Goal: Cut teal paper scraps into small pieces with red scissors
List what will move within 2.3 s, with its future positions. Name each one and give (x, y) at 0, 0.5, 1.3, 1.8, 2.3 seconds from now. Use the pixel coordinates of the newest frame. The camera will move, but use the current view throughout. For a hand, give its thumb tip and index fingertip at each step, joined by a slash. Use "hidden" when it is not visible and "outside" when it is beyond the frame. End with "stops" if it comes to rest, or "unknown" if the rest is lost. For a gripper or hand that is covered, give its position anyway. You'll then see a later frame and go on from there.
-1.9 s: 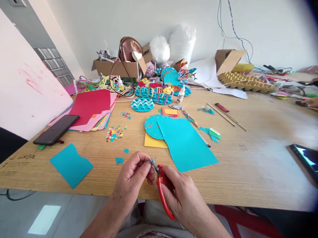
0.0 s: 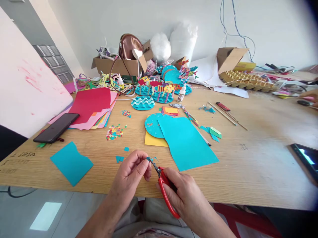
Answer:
red-handled scissors: (163, 183) (164, 184) (164, 185) (166, 185) (168, 178)
small teal paper scrap: (149, 159) (149, 161) (148, 162) (147, 163) (140, 154)
left hand: (148, 158)/(150, 165) (149, 161)/(151, 169) (146, 160)/(147, 168) (145, 161)/(144, 169) (139, 154)/(138, 159)
right hand: (160, 179)/(168, 191) (161, 181)/(169, 192) (161, 182)/(170, 193) (163, 181)/(171, 193) (166, 174)/(173, 181)

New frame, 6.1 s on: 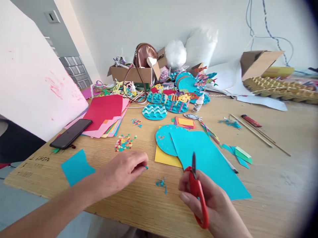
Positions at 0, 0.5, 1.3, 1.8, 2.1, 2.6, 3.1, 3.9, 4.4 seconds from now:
red-handled scissors: (196, 187) (171, 178) (177, 178) (180, 177) (173, 198) (168, 202) (169, 201) (171, 204) (171, 206)
small teal paper scrap: (147, 167) (156, 176) (163, 174) (158, 170) (153, 166) (158, 170) (158, 171) (158, 173) (158, 176)
left hand: (140, 164)/(142, 171) (153, 176)/(156, 177) (161, 177)/(165, 185) (158, 171)/(158, 179) (152, 165)/(154, 172) (159, 170)/(160, 177) (159, 172)/(161, 178) (157, 173)/(161, 181) (155, 173)/(159, 180)
right hand: (180, 189)/(182, 189) (160, 179)/(161, 178) (167, 177)/(168, 178) (168, 173)/(171, 177) (165, 191)/(170, 203) (164, 195)/(166, 202) (165, 194)/(169, 204) (165, 199)/(173, 214) (166, 200)/(175, 217)

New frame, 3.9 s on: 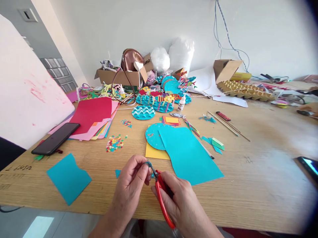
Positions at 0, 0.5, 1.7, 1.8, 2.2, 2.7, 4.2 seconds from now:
red-handled scissors: (160, 188) (161, 190) (162, 194) (162, 195) (163, 195) stops
small teal paper scrap: (148, 163) (148, 165) (149, 170) stops
left hand: (147, 163)/(151, 169) (146, 164)/(149, 169) (149, 170)/(151, 179) (149, 170)/(151, 179) (150, 171)/(150, 179) (148, 169)/(149, 178) (151, 172)/(151, 179)
right hand: (155, 185)/(163, 196) (156, 186)/(164, 198) (159, 191)/(166, 203) (159, 191)/(168, 202) (160, 191)/(170, 204) (161, 192)/(170, 204) (162, 193)/(170, 204)

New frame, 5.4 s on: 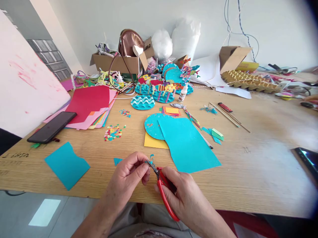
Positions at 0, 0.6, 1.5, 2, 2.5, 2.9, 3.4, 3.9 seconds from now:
red-handled scissors: (162, 183) (163, 184) (163, 184) (163, 185) (163, 186) (163, 187) (163, 188) (166, 189)
small teal paper scrap: (149, 162) (148, 163) (147, 162) (148, 163) (146, 163) (146, 165) (145, 166) (143, 168)
left hand: (149, 163)/(150, 169) (147, 161)/(147, 168) (147, 161)/(147, 168) (147, 162)/(147, 170) (144, 161)/(145, 169) (144, 161)/(144, 170) (143, 163)/(143, 172) (143, 165)/(141, 172)
right hand: (159, 182)/(167, 191) (161, 182)/(170, 193) (160, 184)/(169, 194) (161, 183)/(169, 194) (162, 185)/(171, 196) (161, 185)/(170, 195) (162, 187)/(170, 197) (163, 186)/(171, 198)

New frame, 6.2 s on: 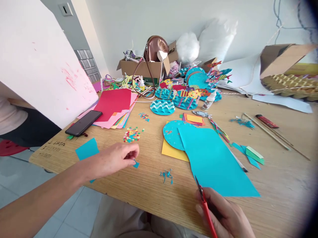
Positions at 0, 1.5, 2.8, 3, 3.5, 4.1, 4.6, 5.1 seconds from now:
red-handled scissors: (204, 204) (178, 200) (168, 212) (170, 212) (172, 213) (173, 215) (174, 214) (176, 217)
triangular teal paper scrap: (133, 163) (153, 177) (157, 182) (158, 181) (160, 182) (159, 182) (159, 180) (161, 185)
left hand: (133, 161)/(132, 162) (152, 175)/(151, 185) (159, 181)/(161, 188) (160, 181)/(162, 188) (159, 179)/(161, 188) (156, 176)/(158, 184) (160, 178)/(160, 187) (163, 183)/(163, 194)
right hand: (195, 204)/(197, 209) (167, 189)/(173, 205) (161, 201)/(161, 214) (161, 201)/(161, 214) (165, 204)/(176, 226) (166, 206)/(176, 230) (168, 205)/(179, 227) (170, 212)/(179, 229)

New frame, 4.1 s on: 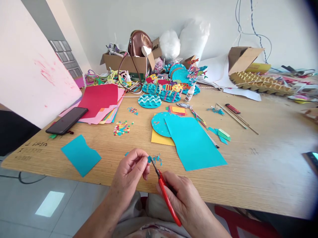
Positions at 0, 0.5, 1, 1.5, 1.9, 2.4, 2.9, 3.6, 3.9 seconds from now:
left hand: (147, 157)/(149, 164) (150, 158)/(151, 166) (153, 162)/(153, 170) (153, 162)/(153, 170) (151, 162)/(152, 170) (150, 158)/(151, 166) (153, 164)/(153, 173) (151, 160)/(151, 169) (152, 158)/(152, 167)
right hand: (157, 180)/(166, 197) (158, 179)/(168, 194) (160, 184)/(168, 196) (160, 182)/(171, 197) (160, 182)/(172, 198) (160, 182)/(170, 197) (160, 185)/(171, 199) (162, 184)/(173, 199) (163, 183)/(173, 197)

